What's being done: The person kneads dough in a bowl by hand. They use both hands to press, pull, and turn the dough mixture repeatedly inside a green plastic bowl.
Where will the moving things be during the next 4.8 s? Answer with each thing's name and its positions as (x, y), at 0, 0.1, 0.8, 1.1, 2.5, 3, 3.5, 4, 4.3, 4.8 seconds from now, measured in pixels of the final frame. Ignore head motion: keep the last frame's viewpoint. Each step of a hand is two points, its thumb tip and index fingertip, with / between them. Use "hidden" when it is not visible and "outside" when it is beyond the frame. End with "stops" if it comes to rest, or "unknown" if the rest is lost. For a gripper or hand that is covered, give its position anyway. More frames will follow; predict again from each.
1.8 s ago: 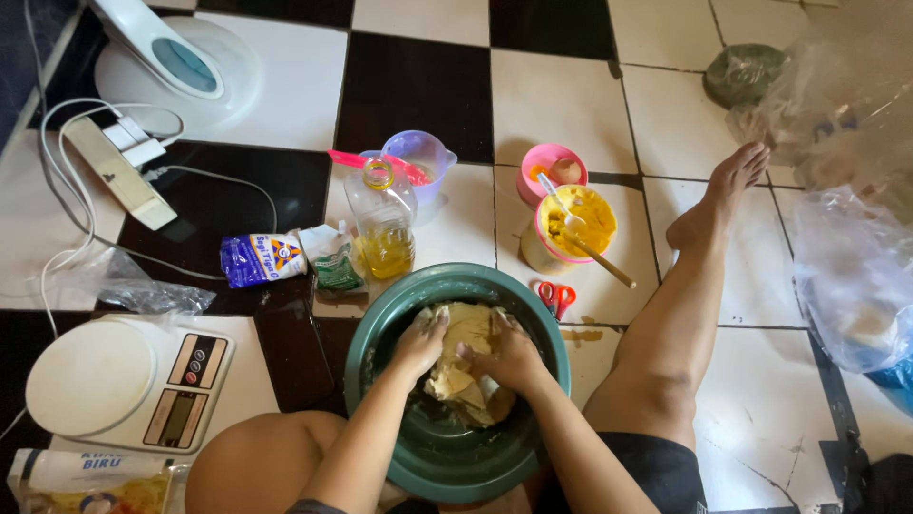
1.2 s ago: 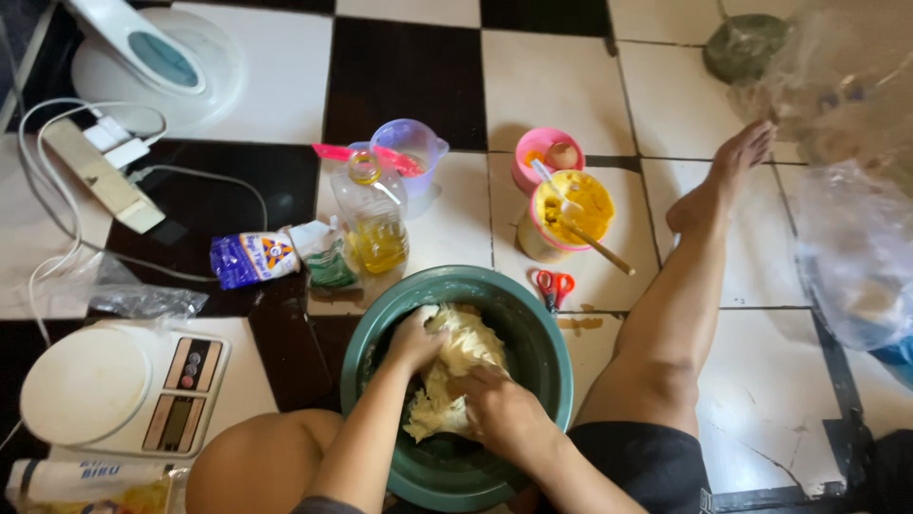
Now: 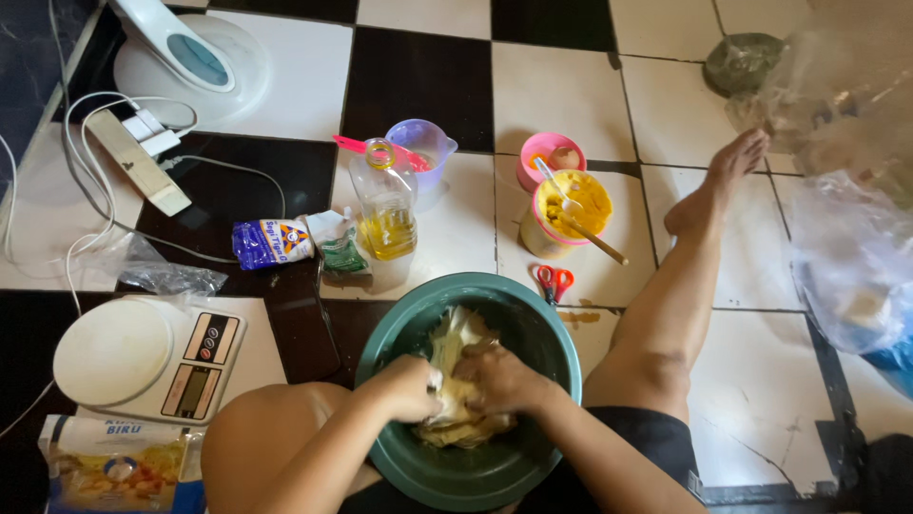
pale yellow dough: (459, 383) (458, 382) (454, 370) (455, 369) (459, 399) (466, 400) (469, 376) (448, 377) (456, 376) (463, 376)
green plastic bowl: (468, 390) (469, 392) (447, 357) (449, 355) (469, 391) (478, 402) (466, 376) (445, 369) (453, 374) (454, 379)
left hand: (444, 405)/(437, 403) (435, 415)/(428, 420) (448, 354)/(426, 296) (449, 309)/(444, 288) (453, 397)/(439, 390) (465, 357)/(464, 353) (459, 355)/(464, 354) (445, 322)/(443, 326) (447, 327)/(440, 316) (465, 360)/(453, 346)
right hand: (472, 401)/(454, 383) (478, 406)/(458, 402) (486, 337)/(491, 310) (464, 324)/(475, 307) (479, 406)/(469, 372) (488, 405)/(476, 383) (485, 351)/(483, 327) (438, 394)/(453, 334) (467, 354)/(478, 346) (482, 339)/(504, 296)

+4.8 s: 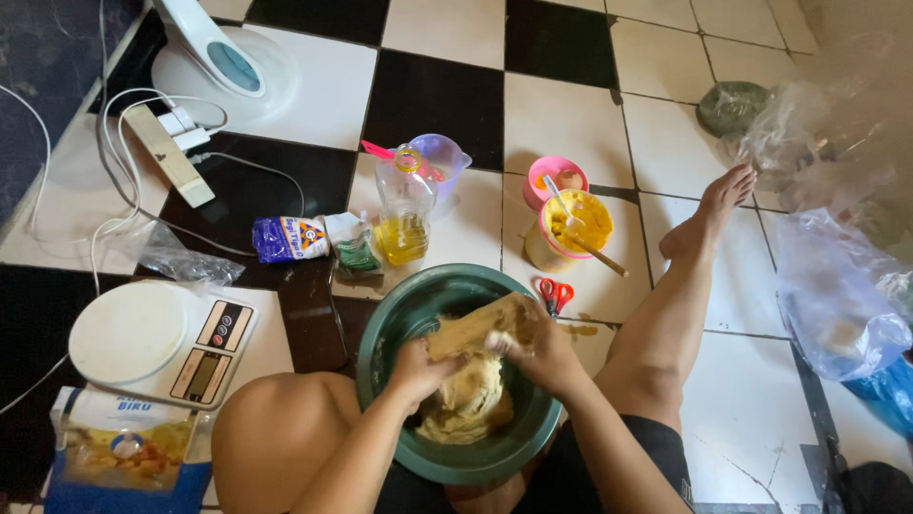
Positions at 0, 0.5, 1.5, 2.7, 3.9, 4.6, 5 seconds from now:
pale yellow dough: (469, 371) (451, 374) (456, 377) (456, 382) (455, 382) (471, 380) (470, 375)
left hand: (471, 358)/(460, 345) (450, 336)/(440, 326) (444, 351)/(459, 323) (454, 355)/(447, 304) (381, 339)/(399, 276) (358, 321)/(385, 259) (458, 315)/(451, 275)
right hand: (492, 335)/(513, 298) (453, 375)/(466, 339) (458, 336)/(462, 323) (455, 320)/(453, 316) (446, 374)/(453, 362) (464, 356)/(471, 354) (477, 330)/(482, 310)

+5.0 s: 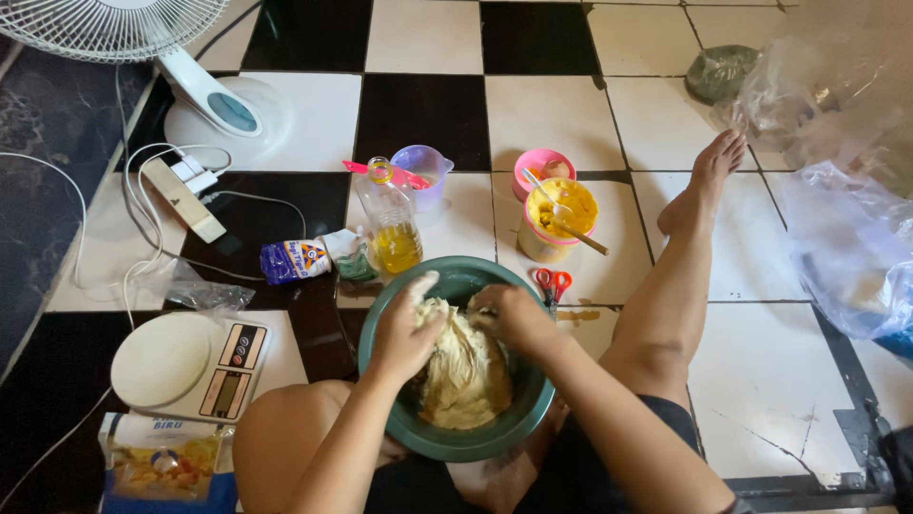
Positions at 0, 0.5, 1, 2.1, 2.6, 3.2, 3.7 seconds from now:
left hand: (442, 312)/(431, 275) (459, 348)/(450, 321) (446, 392)/(440, 377) (431, 365)/(425, 351) (459, 391)/(437, 359) (384, 281)/(425, 281) (427, 289)/(437, 275)
right hand: (468, 325)/(472, 306) (465, 401)/(467, 403) (468, 379)/(462, 359) (474, 410)/(479, 354) (487, 389)/(471, 342) (465, 304)/(457, 294) (466, 236)/(463, 234)

